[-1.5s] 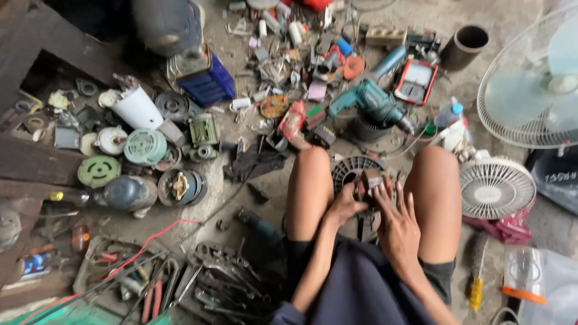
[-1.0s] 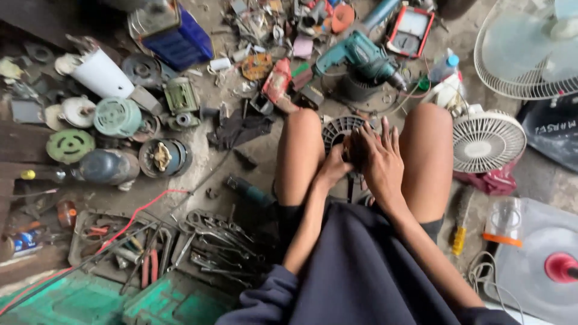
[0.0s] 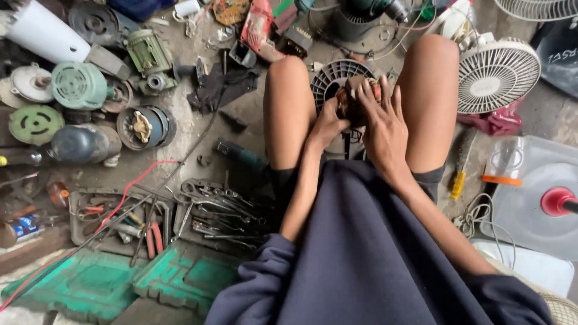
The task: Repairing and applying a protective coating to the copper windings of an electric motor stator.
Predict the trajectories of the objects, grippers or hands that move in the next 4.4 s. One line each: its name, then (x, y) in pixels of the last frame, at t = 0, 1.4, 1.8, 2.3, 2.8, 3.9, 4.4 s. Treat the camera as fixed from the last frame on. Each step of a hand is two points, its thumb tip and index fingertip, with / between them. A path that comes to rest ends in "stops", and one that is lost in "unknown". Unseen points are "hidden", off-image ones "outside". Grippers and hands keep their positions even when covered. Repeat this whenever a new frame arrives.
motor stator with copper windings: (358, 99) (346, 125) (347, 122) (352, 115) (345, 113) (348, 105) (347, 118)
left hand: (354, 126)/(355, 112) (345, 148)/(349, 134) (349, 143)/(350, 132) (346, 141)/(350, 128) (343, 134)/(343, 119) (348, 127)/(351, 110) (352, 136)/(351, 122)
right hand: (367, 119)/(359, 86) (354, 147)/(347, 114) (356, 126)/(345, 100) (362, 148)/(346, 122) (344, 117)/(340, 92) (358, 134)/(344, 101) (354, 105)/(344, 92)

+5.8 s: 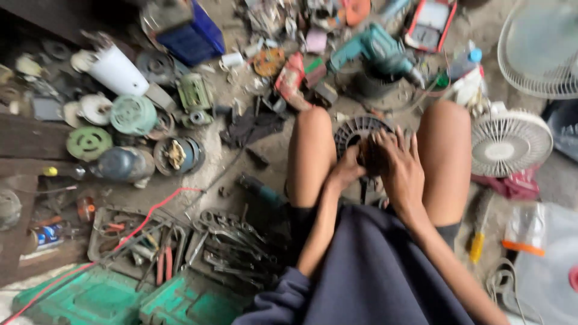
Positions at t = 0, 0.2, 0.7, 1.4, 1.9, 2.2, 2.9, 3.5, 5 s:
motor stator with copper windings: (372, 153) (369, 155) (369, 155) (377, 155) (372, 153) (371, 152) (379, 154) (383, 151) (384, 149)
left hand: (371, 172)/(378, 153) (370, 172)/(374, 154) (369, 170)/(372, 155) (375, 176)/(379, 165) stops
right hand: (386, 159)/(377, 133) (384, 154)/(376, 131) (378, 173)/(372, 144) (381, 186)/(372, 158) (380, 167)/(373, 134) (380, 171)/(373, 138) (384, 178)/(376, 144) (390, 182)/(381, 157) (394, 172)/(383, 146)

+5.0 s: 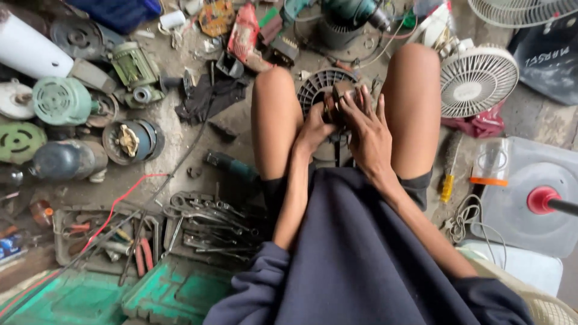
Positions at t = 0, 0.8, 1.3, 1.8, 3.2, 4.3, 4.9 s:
motor stator with copper windings: (343, 101) (342, 112) (339, 114) (337, 118) (342, 109) (338, 113) (338, 108)
small piece of sandpaper: (343, 89) (344, 95) hidden hidden (330, 118) (333, 97) (334, 92)
right hand: (356, 124)/(341, 99) (342, 110)/(346, 92) (341, 113)/(339, 94) (348, 120)/(335, 97) (347, 152)/(335, 114) (347, 133)/(335, 95) (347, 124)/(335, 88)

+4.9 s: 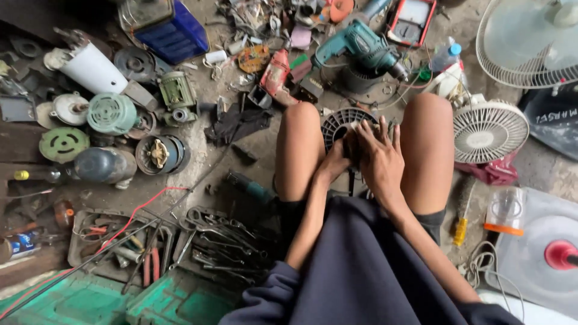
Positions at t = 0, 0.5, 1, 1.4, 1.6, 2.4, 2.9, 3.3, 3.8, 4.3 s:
small piece of sandpaper: (357, 126) (390, 97) (369, 132) (386, 116) (400, 115) (398, 121) (373, 132) (373, 135) (373, 137) (377, 140)
left hand: (358, 163)/(358, 141) (371, 167)/(370, 143) (377, 164)/(372, 145) (377, 164)/(373, 145) (383, 147)/(371, 148) (367, 135)/(366, 145) (346, 132)/(353, 128) (350, 129)/(359, 141) (346, 125)/(351, 129) (351, 123)/(352, 123)
right hand: (366, 156)/(358, 123) (400, 106)/(394, 95) (374, 151)/(371, 135) (388, 119)/(388, 115) (402, 120)/(399, 113) (401, 125)/(406, 116) (376, 134)/(385, 131) (376, 133)/(380, 131) (378, 138)/(387, 138) (386, 141)/(385, 135)

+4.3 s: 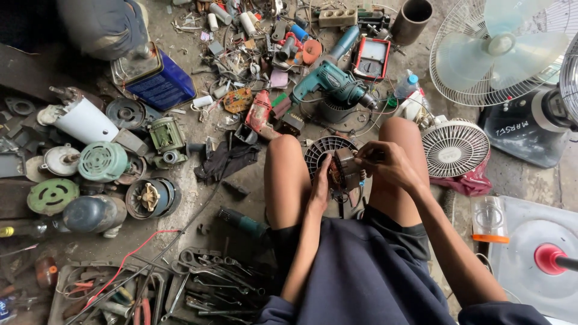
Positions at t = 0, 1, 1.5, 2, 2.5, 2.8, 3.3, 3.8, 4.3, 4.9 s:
small piece of sandpaper: (353, 162) (362, 154) (356, 160) (360, 159) (370, 154) (392, 142) (419, 132) (436, 148) (411, 137) (376, 142)
left hand: (329, 150)/(330, 151) (328, 148)/(328, 153) (326, 150)/(328, 151) (327, 148)/(329, 149) (329, 148)/(340, 154) (327, 150)/(334, 153) (330, 157)/(327, 158) (323, 152)/(322, 153) (323, 163)/(321, 156) (333, 157)/(336, 153)
right hand: (361, 162)/(360, 157) (362, 157)/(362, 146) (351, 162)/(354, 152) (359, 159)/(363, 151) (370, 154)/(369, 147) (394, 142)/(391, 137) (424, 131)/(419, 131) (458, 115)/(442, 125) (424, 125)/(422, 127) (374, 145)/(376, 135)

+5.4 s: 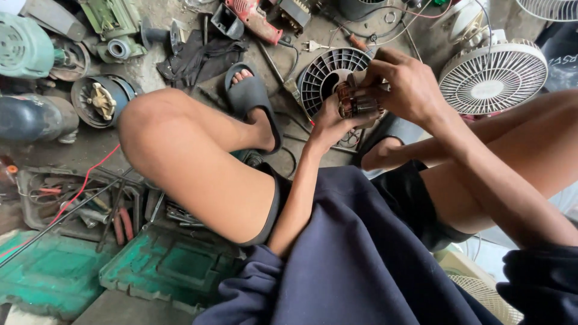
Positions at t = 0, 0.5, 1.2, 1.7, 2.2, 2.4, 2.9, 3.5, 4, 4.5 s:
left hand: (373, 118)/(368, 100) (371, 121)/(370, 101) (375, 121)/(371, 98) (374, 122)/(372, 99) (370, 124)/(368, 94) (369, 121)/(365, 100) (370, 124)/(365, 104) (368, 124)/(365, 101) (369, 126)/(367, 105) (382, 124)/(361, 111)
right hand: (374, 91)/(371, 81) (374, 94)/(364, 83) (388, 90)/(388, 83) (385, 93)/(384, 88) (372, 90)/(381, 82) (365, 98)/(368, 90) (356, 102)/(359, 93) (361, 86)/(373, 76) (363, 72)/(380, 70) (361, 73)/(367, 62)

